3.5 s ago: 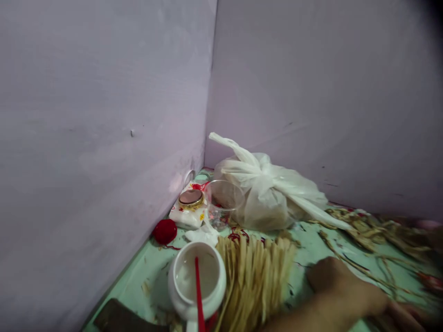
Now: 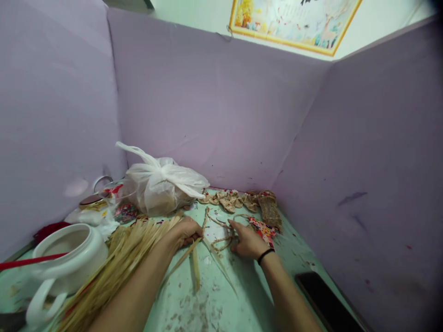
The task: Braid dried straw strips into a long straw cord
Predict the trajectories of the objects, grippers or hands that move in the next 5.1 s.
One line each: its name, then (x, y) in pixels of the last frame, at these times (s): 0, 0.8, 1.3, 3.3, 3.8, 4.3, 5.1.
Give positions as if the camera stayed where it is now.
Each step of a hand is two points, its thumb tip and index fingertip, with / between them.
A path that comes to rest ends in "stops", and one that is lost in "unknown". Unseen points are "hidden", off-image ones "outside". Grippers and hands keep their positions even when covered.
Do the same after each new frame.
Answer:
right hand: (235, 248)/(228, 221) (249, 201)/(249, 198) (214, 231)/(210, 228) (210, 235)/(211, 237) (207, 239)/(207, 239) (209, 242)/(209, 245) (210, 247)/(205, 249)

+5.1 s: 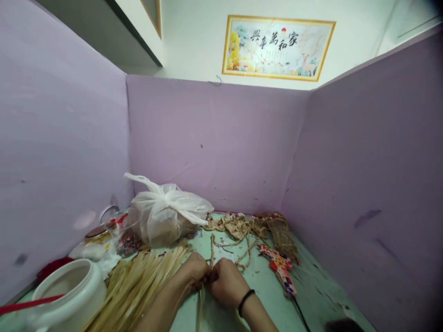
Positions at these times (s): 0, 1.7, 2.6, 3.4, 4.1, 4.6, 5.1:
braided straw cord with loose ends: (212, 261) (213, 255) (215, 268) (214, 268) (214, 258) (213, 270) (214, 270)
left hand: (210, 278)/(209, 277) (220, 287)/(220, 282) (215, 280)/(213, 282) (214, 277)/(208, 277) (222, 291)/(218, 286) (214, 278)/(216, 284) unknown

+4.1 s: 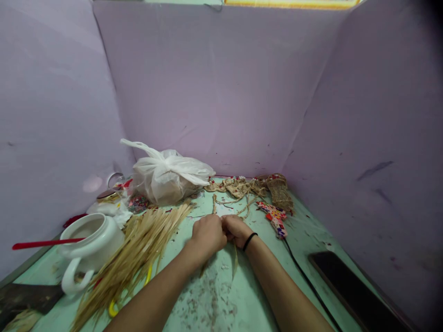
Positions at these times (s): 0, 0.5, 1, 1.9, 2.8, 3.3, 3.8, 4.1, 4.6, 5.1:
braided straw cord with loose ends: (215, 210) (214, 219) stops
single dried straw strip: hidden hidden hidden hidden hidden hidden hidden (168, 237) (169, 234) (191, 242)
left hand: (222, 233)/(219, 230) (215, 225)/(217, 229) unknown

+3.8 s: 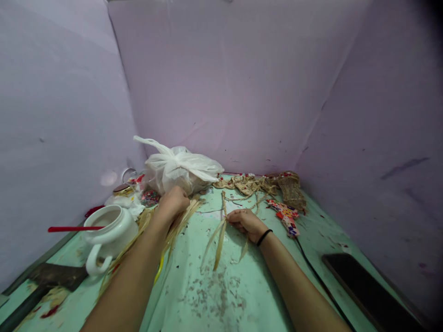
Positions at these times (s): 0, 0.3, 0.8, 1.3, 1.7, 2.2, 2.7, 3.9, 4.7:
single dried straw strip: hidden (178, 230) (179, 228) (200, 236) (202, 241) (203, 244) (208, 262) (205, 264) (230, 258)
left hand: (186, 204)/(185, 204) (191, 212)/(184, 208) (187, 210)/(187, 209) (218, 221)/(219, 222) (220, 222)/(220, 224) (224, 220)/(222, 224) (223, 215)/(219, 219) (226, 219)/(222, 224) (234, 215)/(226, 220)

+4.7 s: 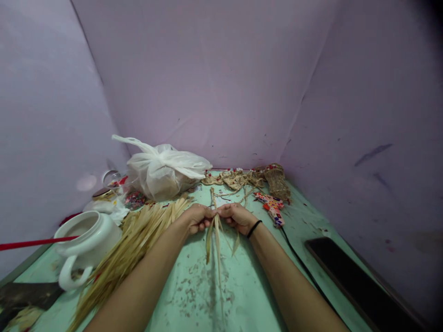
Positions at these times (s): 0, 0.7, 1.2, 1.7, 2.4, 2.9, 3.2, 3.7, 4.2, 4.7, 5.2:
braided straw cord with loose ends: (214, 210) (213, 213) (211, 212) (210, 211) (208, 210) (209, 214) (208, 216) (207, 217) (206, 216) (208, 217) (209, 210)
single dried straw strip: (219, 255) (244, 246) (241, 243) (238, 240) (226, 267) (229, 264) (230, 265) (209, 259) (192, 253) (192, 268) (180, 274)
left hand: (221, 211)/(214, 217) (213, 217)/(209, 218) (211, 217)/(205, 215) (210, 216)/(203, 218) (209, 223)/(207, 222) (206, 215)/(207, 222) (208, 222)/(209, 224) (206, 221)/(204, 222) (206, 220)/(201, 221) (203, 223)/(203, 226) (208, 226)/(208, 227)
right hand: (218, 214)/(218, 214) (215, 218)/(215, 219) (218, 221)/(217, 224) unknown

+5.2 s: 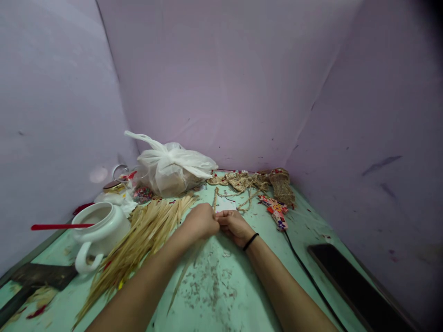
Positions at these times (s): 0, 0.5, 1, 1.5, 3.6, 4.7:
braided straw cord with loose ends: (215, 208) (214, 216) (214, 213) (213, 215) (214, 216) (212, 219)
single dried straw strip: (186, 267) (184, 262) (183, 257) (182, 252) (241, 260) hidden
right hand: (216, 222)/(217, 221) (216, 224)/(216, 223) (213, 229)/(211, 233) (214, 223)/(215, 225) (214, 219)/(217, 225) (213, 226)/(215, 228)

